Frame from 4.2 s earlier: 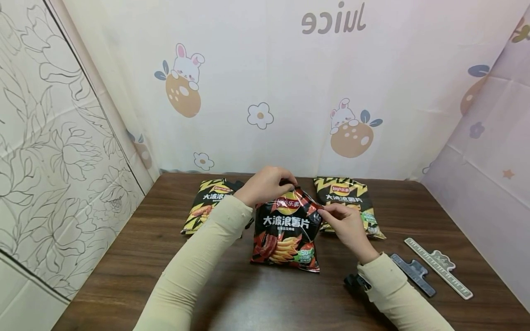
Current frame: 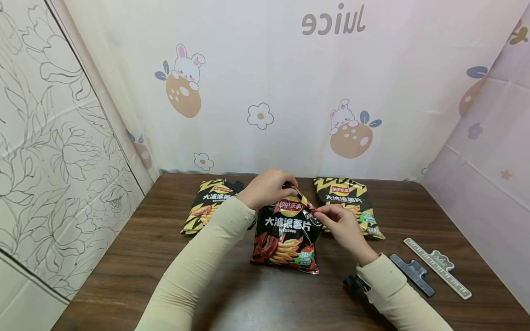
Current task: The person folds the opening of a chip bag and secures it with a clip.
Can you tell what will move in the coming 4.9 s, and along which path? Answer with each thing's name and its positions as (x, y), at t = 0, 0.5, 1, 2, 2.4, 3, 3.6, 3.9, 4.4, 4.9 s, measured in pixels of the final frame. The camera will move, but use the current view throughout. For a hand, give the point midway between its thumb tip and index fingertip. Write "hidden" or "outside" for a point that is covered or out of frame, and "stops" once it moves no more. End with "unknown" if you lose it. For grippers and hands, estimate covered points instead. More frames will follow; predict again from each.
right hand: (323, 215) (324, 215) (324, 216) (385, 224) (414, 240) (413, 255) (418, 267) stops

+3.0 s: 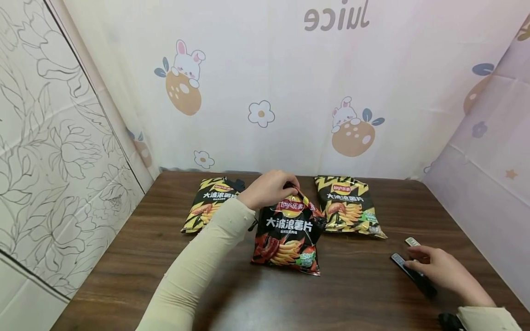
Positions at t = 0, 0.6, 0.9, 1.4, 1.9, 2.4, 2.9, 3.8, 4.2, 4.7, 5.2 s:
black bag clip: (413, 274) (413, 273) (413, 273) (413, 273) (412, 274) (411, 271) (407, 265) (372, 220) (360, 211) (347, 203) (338, 200)
right hand: (415, 255) (420, 267) (421, 268) (421, 270) (421, 268) (419, 258) (420, 252) (387, 213) (375, 204) (361, 197) (350, 195)

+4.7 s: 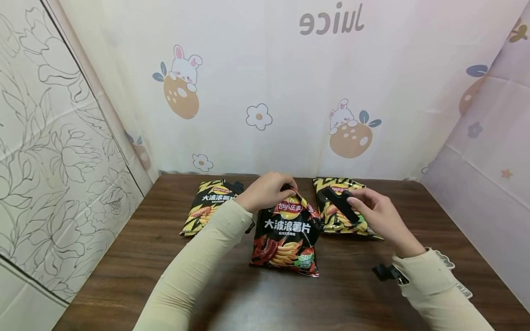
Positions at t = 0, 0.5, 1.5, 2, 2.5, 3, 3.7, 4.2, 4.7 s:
black bag clip: (341, 204) (332, 202) (317, 202) (314, 203) (310, 204) stops
left hand: (305, 194) (306, 194) (306, 194) (306, 192) (306, 191) (306, 190) (305, 189) (294, 181) (274, 177)
right hand: (357, 198) (347, 197) (334, 199) (330, 199) (327, 201) (324, 200) stops

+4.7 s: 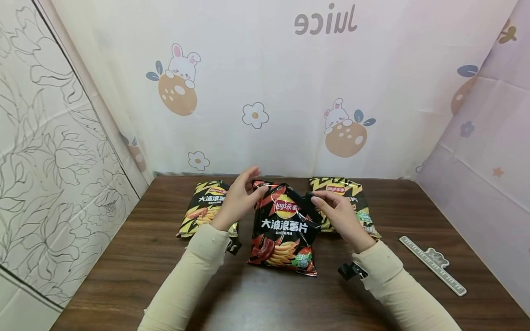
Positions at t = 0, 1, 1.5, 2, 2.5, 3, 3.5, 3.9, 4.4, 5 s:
left hand: (271, 177) (274, 208) (276, 217) (276, 218) (277, 217) (277, 217) stops
right hand: (320, 197) (318, 196) (319, 195) (319, 194) (320, 194) (322, 191) (327, 195) (324, 204) (315, 216) (310, 219)

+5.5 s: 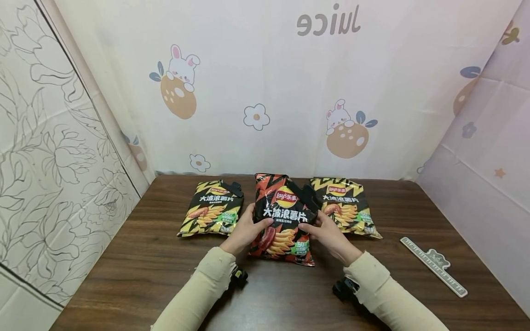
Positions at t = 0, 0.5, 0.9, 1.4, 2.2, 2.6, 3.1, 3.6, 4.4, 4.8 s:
red and black chip bag: (285, 219) (286, 216) (285, 212) (284, 209) (282, 206) stops
black bag clip: (306, 196) (305, 192) (304, 189) (303, 186) (297, 184) (296, 184) stops
left hand: (276, 211) (273, 209) (273, 209) (272, 206) (270, 203) stops
right hand: (311, 216) (312, 213) (312, 211) (311, 208) (308, 203) stops

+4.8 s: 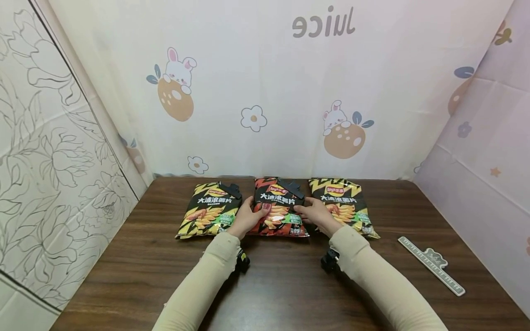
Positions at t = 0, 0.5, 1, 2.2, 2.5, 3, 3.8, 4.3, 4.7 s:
left hand: (268, 202) (269, 201) (281, 198) (326, 208) (333, 213) (335, 211) (340, 213) (345, 217) (345, 218)
right hand: (309, 202) (312, 200) (322, 194) (383, 197) (384, 200) (380, 203) (378, 205) stops

